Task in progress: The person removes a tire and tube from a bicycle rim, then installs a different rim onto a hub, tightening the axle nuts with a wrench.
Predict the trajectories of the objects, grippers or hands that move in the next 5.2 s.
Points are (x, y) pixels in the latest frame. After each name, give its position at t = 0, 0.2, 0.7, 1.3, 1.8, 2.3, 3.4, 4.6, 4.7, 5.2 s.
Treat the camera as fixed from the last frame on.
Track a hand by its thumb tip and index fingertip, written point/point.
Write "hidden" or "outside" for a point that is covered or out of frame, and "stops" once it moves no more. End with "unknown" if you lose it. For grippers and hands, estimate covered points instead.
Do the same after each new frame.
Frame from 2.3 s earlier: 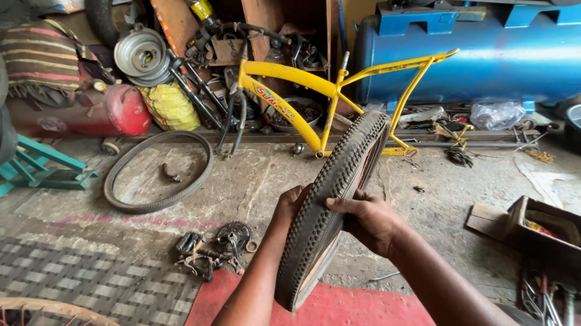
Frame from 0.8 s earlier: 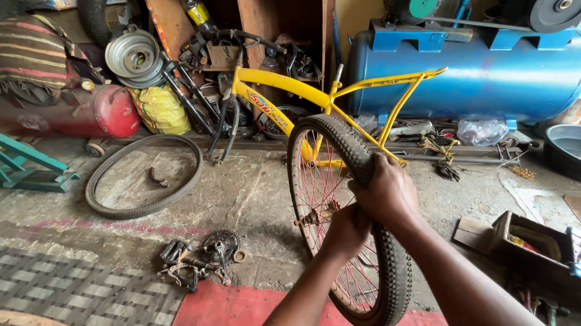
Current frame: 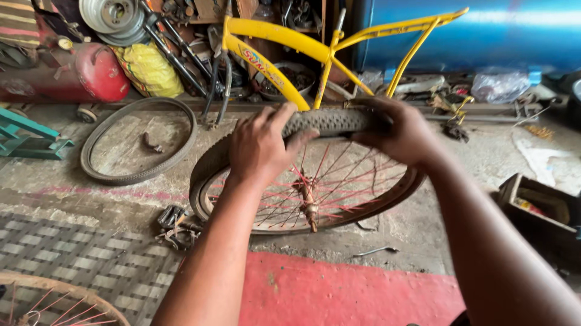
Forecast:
bicycle wheel rim with red spokes: (307, 186) (304, 185) (310, 164) (327, 175) (321, 186) (312, 196) (309, 200) (298, 216) (301, 230) (305, 193)
knobby black bicycle tire: (318, 122) (312, 105) (318, 89) (343, 114) (346, 121) (338, 124) (332, 117) (223, 210) (225, 215) (238, 164)
short metal tire lever: (376, 251) (376, 251) (423, 198) (466, 152) hidden hidden hidden (307, 138) (315, 150) (339, 127)
left hand: (317, 129)/(292, 102) (299, 113)/(277, 105) (309, 93)/(287, 84) (321, 83)/(307, 115) (344, 133)/(315, 109) (342, 132)/(307, 133) (332, 127)/(297, 128) (316, 156)/(298, 146) (329, 171)/(318, 150) (355, 133)/(326, 94)
right hand: (355, 136)/(358, 100) (427, 122)/(438, 125) (371, 269)/(376, 258) (453, 159)/(456, 166) (399, 115)/(394, 101) (379, 142)/(375, 138) (333, 138)/(333, 136) (230, 81)/(252, 74) (235, 88)/(253, 81) (332, 26)/(340, 21)

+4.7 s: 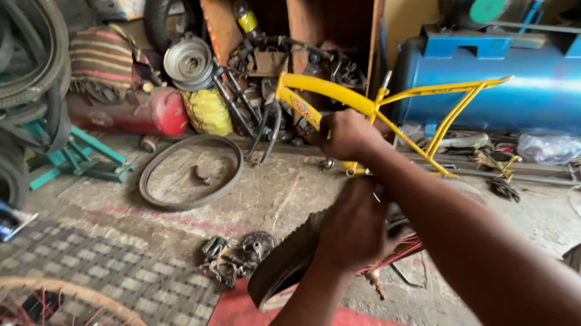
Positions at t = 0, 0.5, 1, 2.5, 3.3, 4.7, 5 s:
bicycle wheel rim with red spokes: (368, 267) (362, 234) (360, 210) (362, 240) (342, 244) (355, 255) (358, 248)
knobby black bicycle tire: (295, 245) (301, 200) (305, 163) (392, 160) (354, 160) (393, 175) (319, 178)
short metal tire lever: (375, 194) (397, 175) (385, 152) (388, 182) (347, 182) hidden (509, 193)
bent metal tire lever: (404, 276) (404, 276) (404, 276) (429, 180) (410, 179) (533, 236) (527, 242)
left hand: (397, 213)/(384, 193) (414, 181)/(384, 145) (401, 159)/(374, 125) (386, 208)/(381, 152) (343, 205)/(325, 154) (406, 189)/(369, 156) (415, 178)/(382, 159)
right hand: (309, 135)/(322, 129) (394, 89)/(401, 86) (400, 265)/(403, 266) (415, 195)/(416, 196) (411, 183)/(404, 185) (535, 168)/(520, 175) (516, 165)/(496, 179)

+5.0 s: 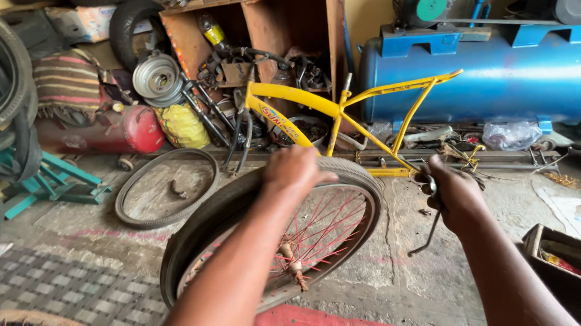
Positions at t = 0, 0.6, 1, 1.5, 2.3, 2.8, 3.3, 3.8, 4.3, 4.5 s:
bicycle wheel rim with red spokes: (289, 249) (306, 250) (298, 251) (296, 252) (285, 258) (290, 265) (315, 268) (379, 256) (358, 226) (367, 221)
knobby black bicycle tire: (250, 186) (332, 170) (339, 170) (338, 167) (319, 171) (283, 163) (328, 167) (231, 184) (74, 85) (82, 104)
short metal tire lever: (431, 185) (395, 186) (367, 187) (326, 189) (356, 196) (410, 228) hidden hidden hidden hidden
bent metal tire lever: (430, 232) hidden hidden hidden hidden hidden outside stops
left hand: (337, 179)/(310, 162) (318, 180)/(292, 164) (318, 181)/(297, 169) (308, 175)/(299, 172) (279, 191)/(267, 178) (261, 185)/(236, 175) (323, 199)/(309, 168) (175, 142)/(142, 114) outside outside
right hand: (434, 158)/(421, 172) (389, 175)/(384, 172) (374, 173)/(366, 169) (340, 201)/(336, 192) (354, 209)/(355, 204) (432, 237)/(423, 234) (325, 238)/(332, 205) (377, 141)/(389, 117) (311, 78)/(323, 61) (303, 67)/(315, 51)

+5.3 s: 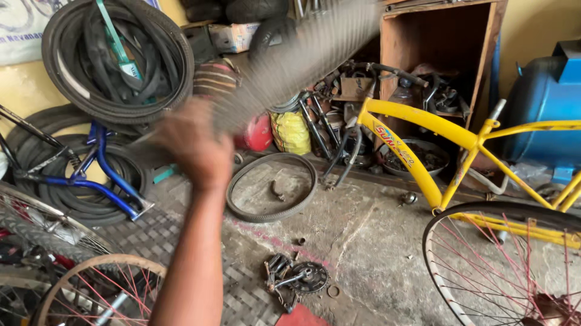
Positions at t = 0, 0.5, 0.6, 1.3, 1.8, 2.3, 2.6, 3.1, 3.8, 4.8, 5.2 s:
bicycle wheel rim with red spokes: (545, 303) (538, 294) (501, 278) (444, 264) (472, 259) (470, 245) (473, 245) (466, 244) (435, 248) (404, 207) (417, 274)
knobby black bicycle tire: (272, 72) (279, 176) stops
left hand: (217, 139)/(208, 111) (350, 200)/(334, 185) (393, 218)/(378, 206) (449, 224)/(424, 195) (487, 208)/(457, 183) (460, 209)/(449, 196) (447, 211)/(440, 191) (448, 210)/(437, 194) (389, 220)/(384, 215) (367, 192)/(361, 171) (382, 237)/(375, 221)
right hand: (468, 60)/(494, 47) (563, 183)/outside outside outside outside outside outside outside outside (426, 318)/(438, 322) (464, 281)/(461, 271)

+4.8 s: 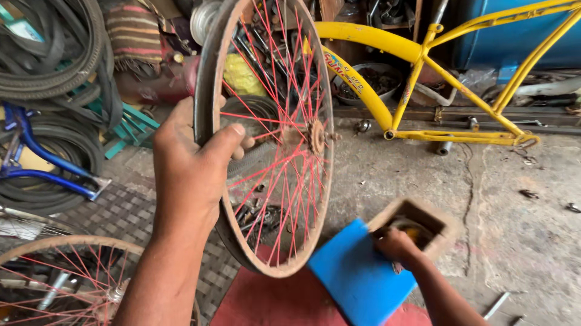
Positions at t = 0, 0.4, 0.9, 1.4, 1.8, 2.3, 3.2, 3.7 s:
bicycle wheel rim with red spokes: (286, 138) (297, 207) (276, 273) (286, 275) (384, 247) (428, 234) (412, 210) (395, 205)
wooden box stool with blue top: (381, 261) (374, 324) (379, 299) (378, 265) stops
left hand: (238, 127)/(228, 103) (256, 175)/(249, 159) (266, 221)/(257, 208) (265, 188)/(291, 196) (335, 211)/(332, 186) (370, 226)/(365, 202) (343, 195)/(341, 205) (331, 191)/(324, 186)
right hand: (373, 239)/(384, 240) (396, 200)/(395, 192) outside/(394, 304) (419, 200)/(417, 204) (383, 159)/(427, 100) (507, 122)/(520, 89) (423, 215)/(416, 206) (418, 208)/(433, 224)

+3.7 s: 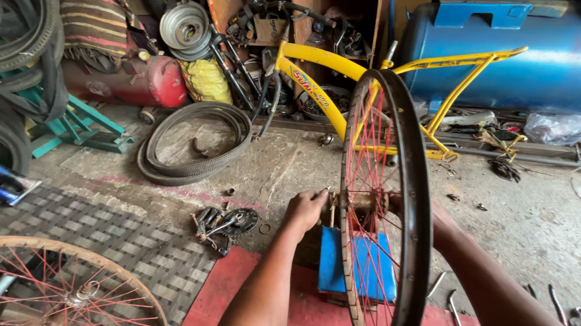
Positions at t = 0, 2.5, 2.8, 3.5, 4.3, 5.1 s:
bicycle wheel rim with red spokes: (377, 201) hidden hidden (375, 210) (346, 231) (356, 220)
long red-handled pliers: (546, 301) (546, 301) (530, 286) outside (262, 123) (260, 296)
silver ring wrench: hidden (506, 305) (505, 303) outside (293, 111) (289, 72)
right hand: (395, 202)/(405, 215) (487, 322)/outside (481, 324)/outside (406, 51)/outside (307, 140)/(292, 94) (326, 96)/(339, 71)

